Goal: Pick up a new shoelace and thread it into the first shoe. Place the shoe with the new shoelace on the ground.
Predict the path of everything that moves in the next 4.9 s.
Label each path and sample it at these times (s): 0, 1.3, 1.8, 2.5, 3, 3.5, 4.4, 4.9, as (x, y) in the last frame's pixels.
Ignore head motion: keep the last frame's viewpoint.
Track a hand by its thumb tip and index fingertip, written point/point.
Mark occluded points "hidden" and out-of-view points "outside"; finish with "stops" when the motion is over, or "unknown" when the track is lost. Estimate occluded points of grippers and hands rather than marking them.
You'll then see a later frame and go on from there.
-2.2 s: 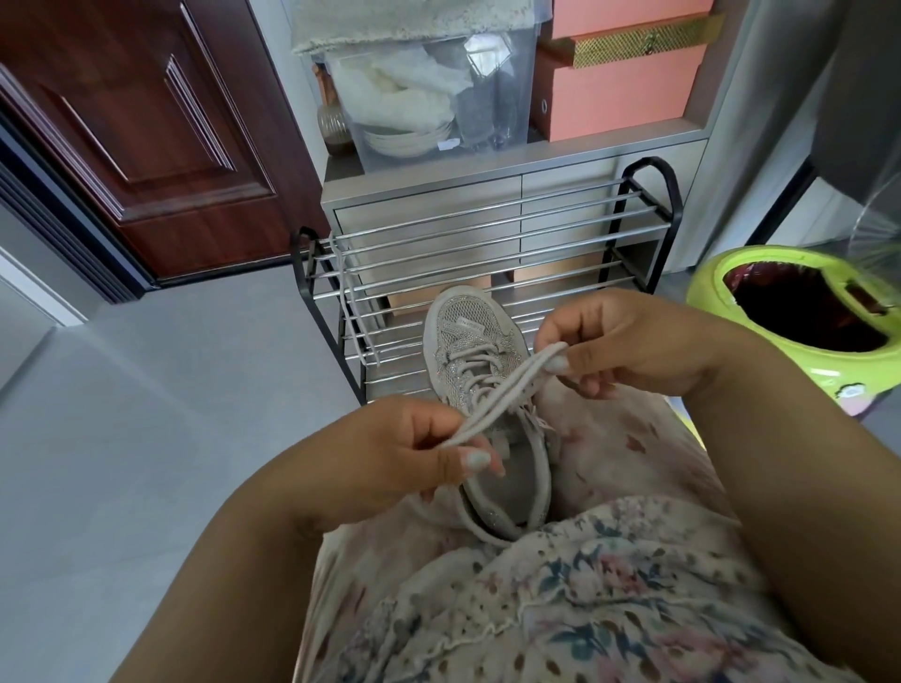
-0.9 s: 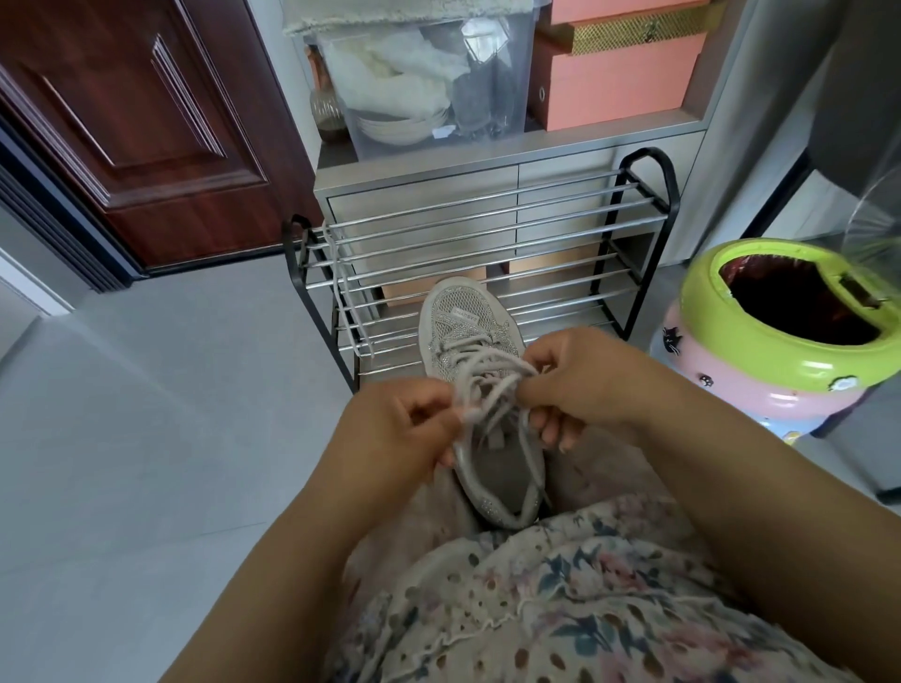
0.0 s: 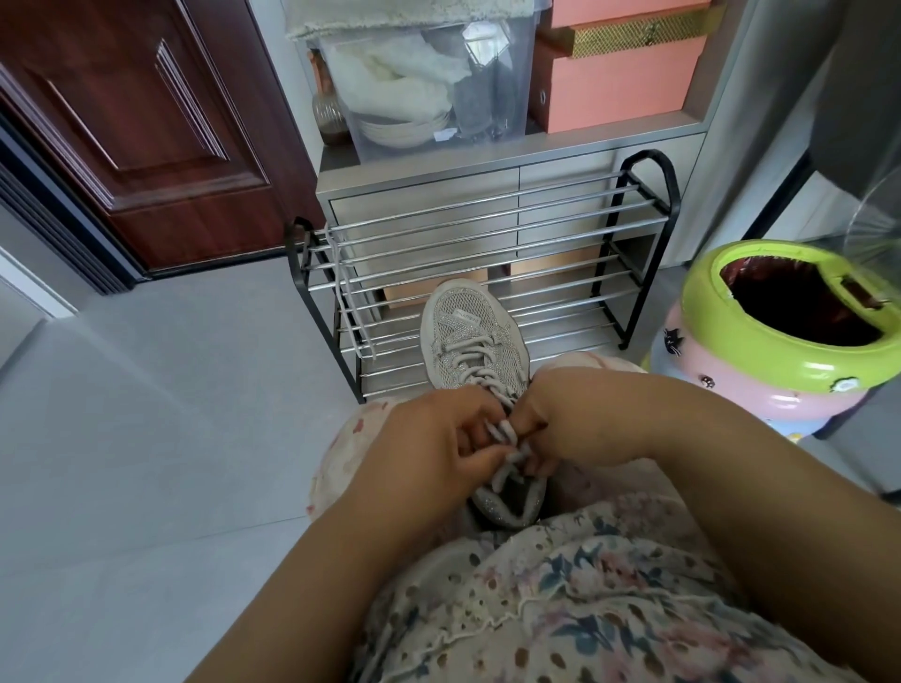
light grey sneaker: (481, 387) (485, 400) (489, 403) (516, 400) (538, 391) (529, 396) (526, 403) (531, 405)
off-white shoelace: (500, 427) (486, 400) (481, 374) (510, 378) (537, 393) (529, 402) stops
left hand: (519, 456)/(514, 430) (465, 392)/(448, 402) (460, 367)/(444, 380) (493, 359)/(477, 384) (521, 374)/(511, 386) (518, 381)/(513, 398) (492, 391)/(492, 398) (454, 401)/(436, 409)
right hand: (522, 449)/(518, 470) (509, 398)/(519, 385) (510, 366)/(521, 362) (540, 355)/(530, 355) (539, 370)/(549, 365) (543, 381)/(543, 376) (530, 382)/(540, 379) (470, 396)/(484, 392)

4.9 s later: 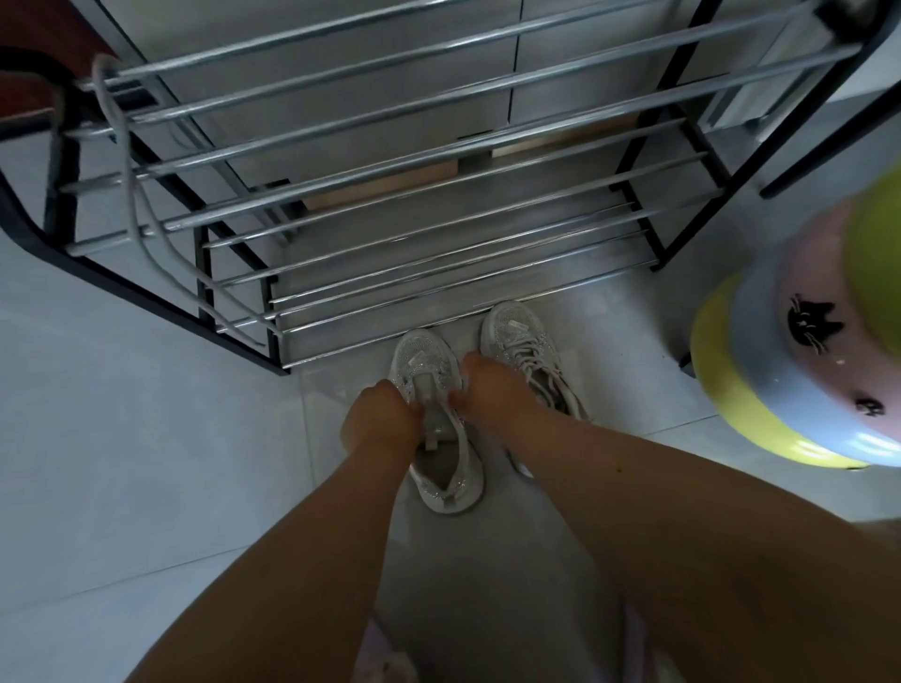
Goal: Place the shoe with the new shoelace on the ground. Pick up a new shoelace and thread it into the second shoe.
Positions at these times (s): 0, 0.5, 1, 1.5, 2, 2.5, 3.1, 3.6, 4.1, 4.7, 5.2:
light grey sneaker: (438, 423) (439, 418) (426, 410) (401, 437) outside outside outside stops
off-white shoelace: (148, 232) (148, 232) (148, 232) (148, 232) (148, 232) (148, 232) (148, 232) (194, 238) (200, 192) hidden hidden
left hand: (421, 393)/(394, 402) (395, 399)/(393, 407) (364, 423)/(351, 431) unknown
right hand: (446, 387)/(466, 372) (462, 395)/(467, 386) (491, 406)/(496, 421) unknown

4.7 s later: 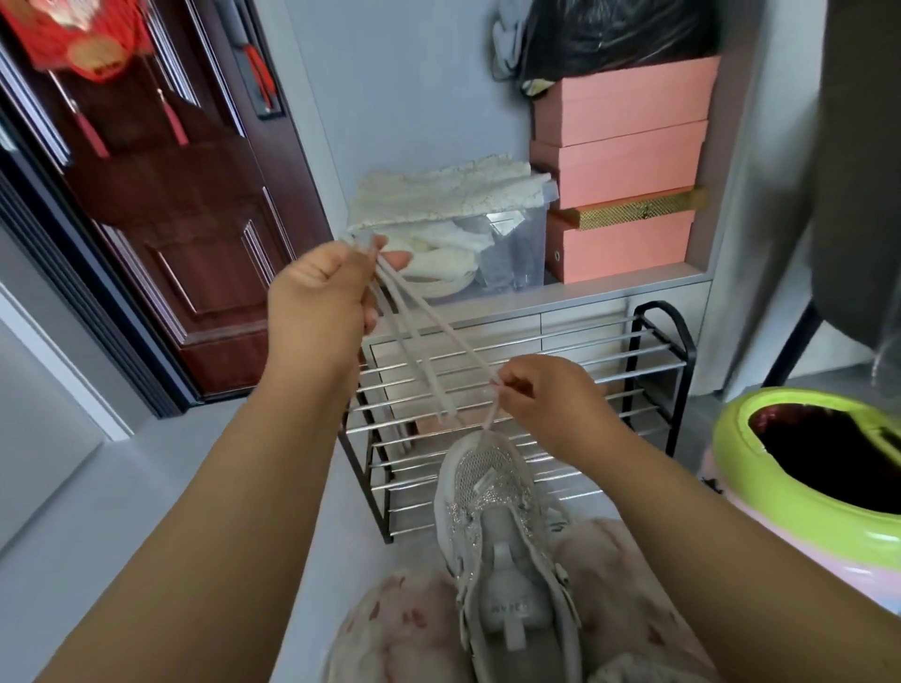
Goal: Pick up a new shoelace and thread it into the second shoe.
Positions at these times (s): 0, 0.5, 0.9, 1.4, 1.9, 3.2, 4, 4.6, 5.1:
light grey sneaker: (504, 563) (504, 563) (504, 563) (504, 563) (522, 588) (517, 581) (530, 579) stops
off-white shoelace: (415, 310) (494, 397) (516, 414) (515, 471) (514, 489) (518, 495) (495, 510) stops
left hand: (371, 242)/(396, 250) (447, 372)/(467, 394) (497, 419)/(510, 453) (516, 507)/(478, 558) (543, 526)/(533, 555) (490, 491)/(533, 514) (514, 510)/(519, 508) (514, 517)/(522, 526) (518, 509)/(513, 524)
right hand: (489, 385)/(498, 404) (514, 360)/(507, 376) (509, 407)/(507, 427) (520, 476)/(526, 465) (524, 483)/(531, 476) (497, 536)/(513, 501) (564, 543)/(512, 512) (557, 546)/(526, 503) (564, 547)/(528, 505)

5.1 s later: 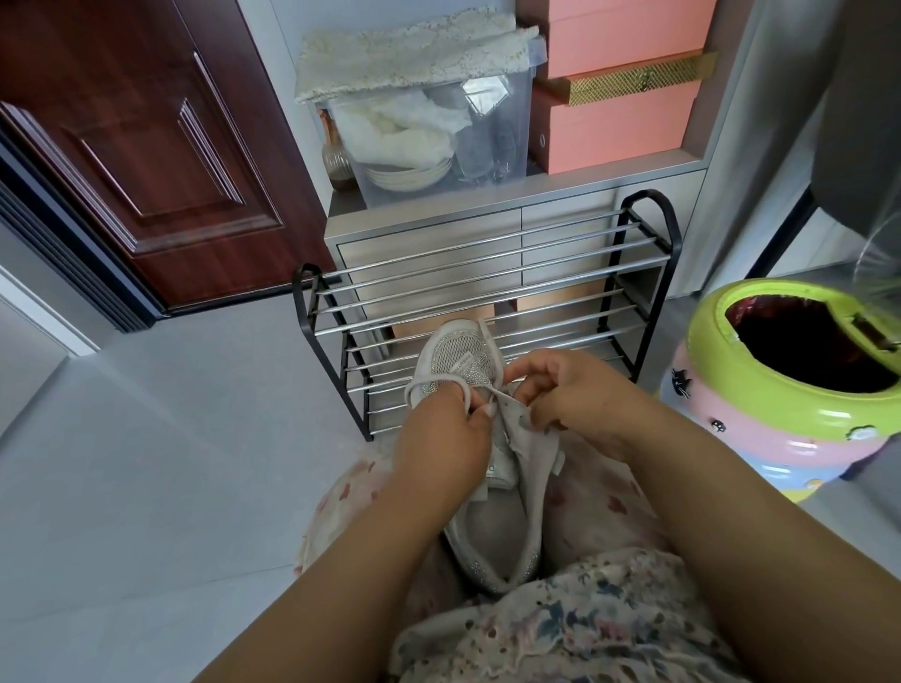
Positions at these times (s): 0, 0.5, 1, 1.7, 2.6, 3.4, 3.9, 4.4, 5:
light grey sneaker: (500, 458) (500, 458) (496, 464) (472, 468) (465, 461) (469, 460) stops
off-white shoelace: (460, 383) (467, 386) (472, 409) (368, 353) (395, 385) (407, 381) (420, 380) (436, 381) (437, 402)
left hand: (487, 395)/(482, 410) (499, 399)/(473, 428) (505, 447)/(508, 475) (273, 229)/(305, 225) (411, 385)/(410, 377) (424, 388)/(427, 394) (447, 395)/(431, 396) (451, 391)/(433, 398) (424, 427)/(434, 417)
right hand: (533, 428)/(497, 390) (534, 426)/(496, 382) (534, 430)/(497, 384) (387, 423)/(410, 439) (422, 410)/(461, 402) (442, 433)/(452, 420) (440, 429)/(442, 412) (437, 443)/(445, 423) (441, 421)/(449, 418)

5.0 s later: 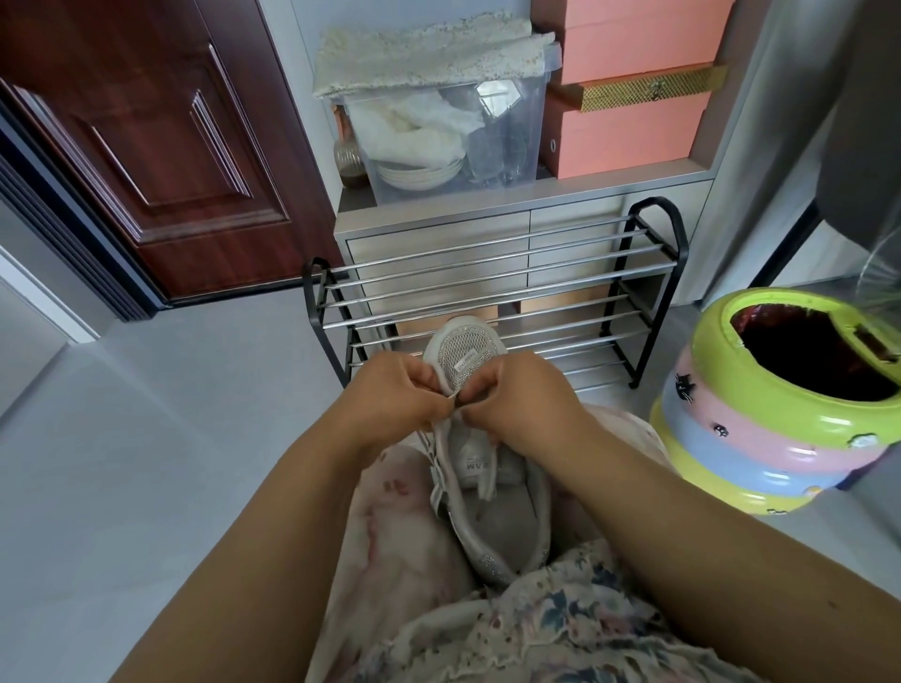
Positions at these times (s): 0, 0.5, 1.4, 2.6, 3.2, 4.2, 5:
off-white shoelace: (450, 394) (456, 396) (466, 398) (479, 440) (500, 441) (466, 312) (464, 299)
left hand: (438, 419)/(447, 409) (442, 416)/(445, 394) (439, 414)/(436, 398) (455, 440)/(488, 421) (484, 457)/(489, 447) (459, 293)/(471, 294) (472, 268)/(471, 280)
right hand: (455, 413)/(464, 410) (463, 397)/(477, 405) (469, 406)/(485, 391) (461, 394)/(476, 417) (508, 414)/(480, 414) (469, 306)/(478, 314) (455, 319)/(459, 331)

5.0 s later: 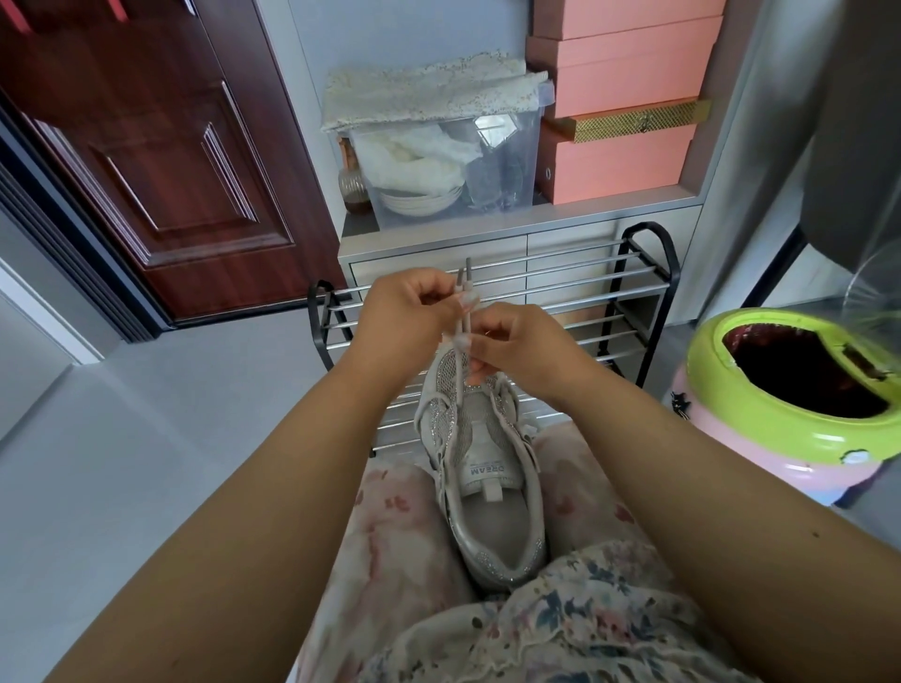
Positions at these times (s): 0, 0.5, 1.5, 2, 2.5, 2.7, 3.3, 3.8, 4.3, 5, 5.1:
off-white shoelace: (465, 321) (467, 333) (448, 332) (442, 306) (452, 297) (455, 304) (451, 319) (441, 283) (446, 294) (448, 267) (446, 262)
left hand: (472, 292)/(470, 303) (395, 379)/(396, 429) (406, 274)/(416, 277) (435, 189)/(438, 188) (439, 252)/(451, 261) (466, 293)/(470, 304) (459, 277)/(472, 281) (434, 170)/(435, 169) (407, 219)/(422, 188) (415, 170)/(437, 131) (416, 185)/(436, 155)
right hand: (455, 339)/(460, 351) (462, 328)/(462, 347) (460, 328)/(460, 347) (467, 313)/(467, 333) (453, 235)/(451, 250) (447, 231)/(446, 252) (445, 327)/(443, 353) (452, 327)/(451, 349) (467, 256)/(461, 275) (453, 231)/(446, 252) (459, 214)/(447, 226)

